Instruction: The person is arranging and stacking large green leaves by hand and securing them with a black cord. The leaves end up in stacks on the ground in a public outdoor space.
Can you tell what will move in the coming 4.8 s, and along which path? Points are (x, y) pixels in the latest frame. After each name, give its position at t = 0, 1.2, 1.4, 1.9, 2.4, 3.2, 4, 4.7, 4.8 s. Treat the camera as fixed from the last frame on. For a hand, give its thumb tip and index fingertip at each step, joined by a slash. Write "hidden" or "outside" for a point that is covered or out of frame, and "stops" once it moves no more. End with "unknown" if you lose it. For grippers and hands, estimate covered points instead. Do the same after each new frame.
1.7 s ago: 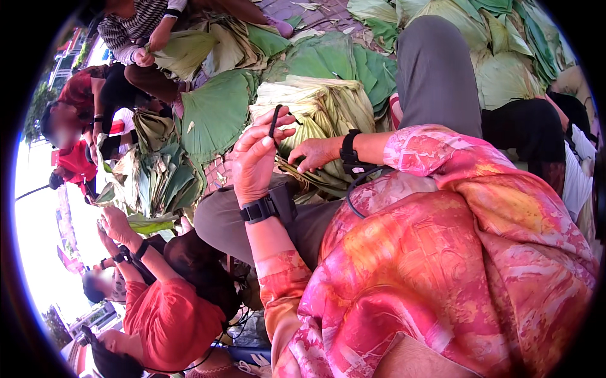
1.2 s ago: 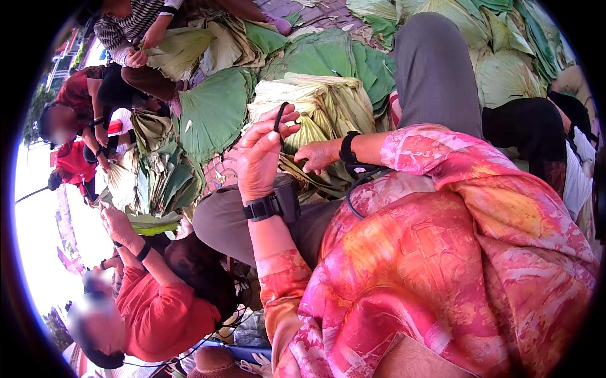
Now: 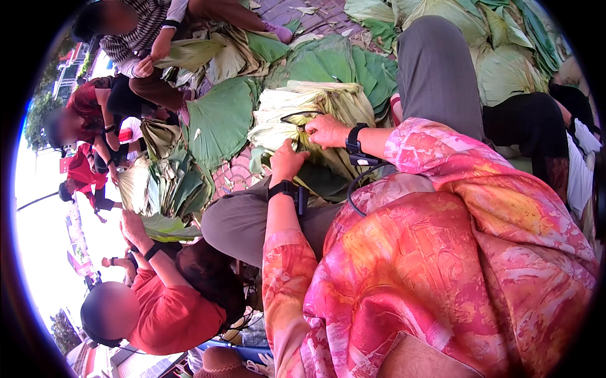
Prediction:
black cord: (297, 115) (291, 133) (276, 167) (303, 150) (266, 140) (290, 119) (264, 145) (274, 146) (248, 144)
left hand: (304, 152)/(291, 143) (264, 142)/(264, 139) (276, 144)/(272, 147) (297, 136)/(300, 142) (236, 162)/(246, 162) (285, 146)/(276, 140) (246, 151)/(254, 153) (249, 161)/(252, 154) (212, 171)/(215, 165)
right hand: (312, 139)/(316, 137) (317, 133)/(320, 135) (317, 132)/(321, 135) (319, 135)/(320, 133) (328, 122)/(334, 123) (300, 156)/(293, 155) (315, 131)/(307, 132) (320, 134)/(316, 134) (323, 133)/(319, 133)

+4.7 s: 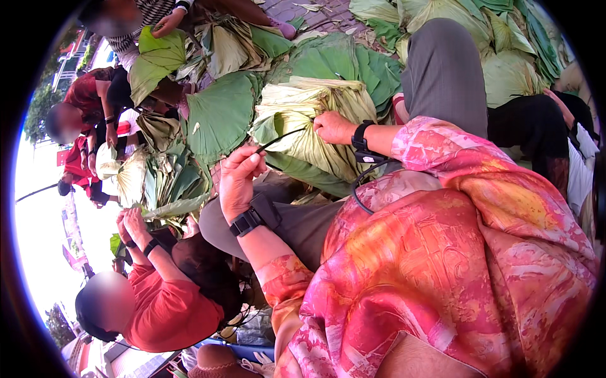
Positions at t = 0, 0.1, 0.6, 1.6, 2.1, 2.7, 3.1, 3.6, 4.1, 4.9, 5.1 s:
black cord: (275, 141) (248, 139) (265, 130) (258, 107) (270, 132) (278, 137) (282, 134) (280, 143) (170, 208) (248, 136) (268, 109)
bundle of pale folded leaves: (311, 118) (310, 118) (314, 116) (321, 128) (317, 128) (316, 121) (316, 118) (317, 117) (318, 117) (315, 125) (314, 128)
left hand: (250, 155)/(253, 148) (211, 165)/(215, 158) (246, 150)/(253, 146) (272, 127)/(280, 131) (259, 131)/(267, 131) (271, 157)/(271, 162) (291, 154)/(292, 154) (262, 142)/(259, 137) (63, 324)/(70, 342) (142, 207)/(128, 200) (266, 141)/(260, 129)
right hand: (321, 130)/(317, 131) (324, 130)/(320, 130) (293, 129)/(298, 133) (281, 112)/(277, 101) (321, 118)/(317, 121) (306, 155)/(299, 150) (306, 165)/(297, 159) (303, 159)/(299, 158) (305, 160)/(291, 149) (275, 93)/(288, 105) (271, 77)/(287, 93)

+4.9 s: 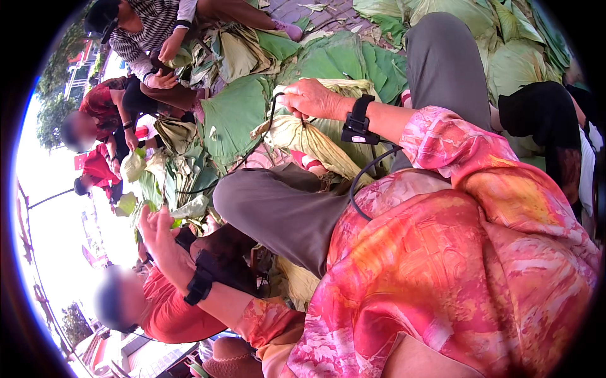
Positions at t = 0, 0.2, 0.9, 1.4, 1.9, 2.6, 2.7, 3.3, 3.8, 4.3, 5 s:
black cord: (256, 144) (273, 117) (289, 129) (267, 135) (244, 152) (278, 146) (281, 146) hidden hidden hidden hidden
bundle of pale folded leaves: (320, 130) (317, 134) (320, 130) (323, 127) (322, 126) (324, 132) (323, 129) (332, 130) (330, 135) (313, 159) (314, 161)
left hand: (158, 214)/(146, 208) (272, 149)/(266, 137) (261, 122)/(271, 125) (237, 136)/(248, 135) (199, 179)/(210, 175) (301, 136)/(291, 115) (318, 136)/(308, 122) (322, 145)/(320, 147) (299, 160)/(299, 160) (280, 177)/(279, 180) (275, 195)/(274, 194)
right hand: (278, 101)/(292, 111) (272, 87)/(289, 101) (311, 126)/(308, 125) (312, 136)/(307, 132) (312, 131)/(308, 128) (318, 132)/(318, 132) (320, 131)/(320, 131) (363, 95)/(380, 96) (347, 103)/(357, 85) (323, 142)/(308, 125) (324, 143)/(324, 123)

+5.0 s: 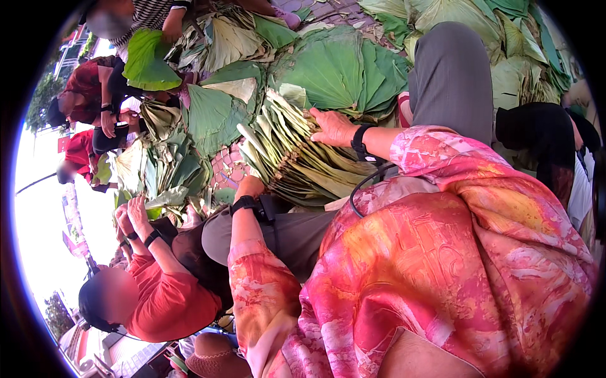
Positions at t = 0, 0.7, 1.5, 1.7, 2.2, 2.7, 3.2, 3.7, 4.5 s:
bundle of pale folded leaves: (301, 153) (300, 151) (302, 157) (298, 164) (299, 163) (299, 160) (296, 160) (293, 167) (292, 164)
fan-shaped bunch of pale leaves: hidden hidden (296, 111) (313, 113) (317, 115) (318, 104) stops
left hand: (258, 185)/(258, 185) (252, 159)/(243, 150) (302, 154)/(299, 147) (300, 156)/(296, 148) (300, 154)/(296, 148) (299, 150)/(296, 145) (293, 145)/(291, 139) (299, 158)/(295, 150) (284, 147)/(284, 144)
right hand: (315, 136)/(316, 116) (318, 150)/(314, 110) (326, 118)/(320, 102) (335, 96)/(332, 82) (329, 112)/(334, 92) (312, 150)/(313, 126) (312, 152)/(315, 134) (324, 123)/(320, 120) (308, 164)/(309, 142)

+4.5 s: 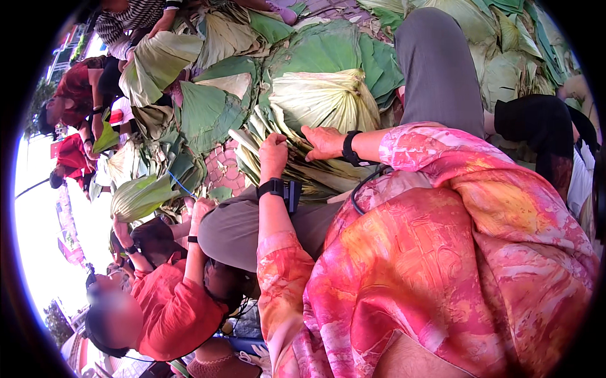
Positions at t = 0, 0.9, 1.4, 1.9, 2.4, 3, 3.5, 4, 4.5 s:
left hand: (284, 143)/(284, 139) (288, 146)/(287, 146) (287, 147)/(286, 145) (290, 147)/(292, 149) (289, 146)/(291, 148) (285, 144)/(288, 139) (281, 148)/(279, 141) (281, 147)/(279, 142) (273, 146)/(274, 142)
right hand: (308, 159)/(310, 137) (336, 107)/(335, 105) (313, 113)/(306, 105) (312, 163)/(298, 154) (318, 155)/(311, 150) (336, 99)/(331, 95) (306, 159)/(298, 149) (305, 138)/(293, 129) (343, 89)/(338, 82)

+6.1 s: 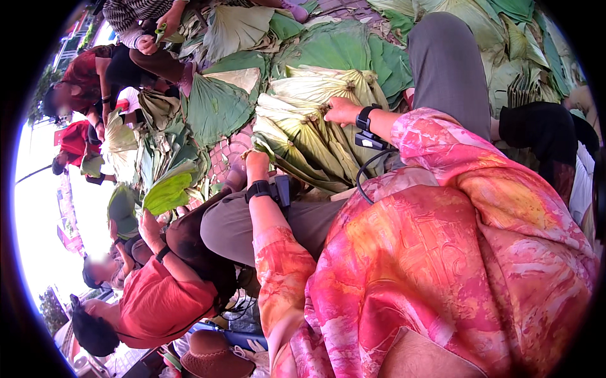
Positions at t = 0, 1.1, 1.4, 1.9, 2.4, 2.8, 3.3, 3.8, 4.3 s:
bundle of pale folded leaves: (295, 151) (297, 150) (286, 152) (276, 152) (280, 145) (277, 143) (274, 149) (280, 144) (277, 143)
fan-shaped bunch of pale leaves: (329, 90) (329, 90) (329, 90) (321, 102) (319, 93) (319, 93) (317, 105) (321, 94) (321, 94)
left hand: (263, 159)/(265, 157) (309, 144)/(297, 138) (305, 151)/(295, 148) (292, 147)/(288, 145) (293, 143)/(293, 141) (297, 142)/(296, 137) (298, 145)/(293, 142) (304, 140)/(299, 138) (294, 139)/(285, 134)
right hand: (326, 119)/(327, 113) (318, 139)/(301, 124) (321, 132)/(305, 125) (333, 104)/(325, 100) (314, 140)/(291, 126) (309, 148)/(290, 131) (336, 102)/(324, 97) (316, 156)/(295, 131) (311, 157)/(291, 136)

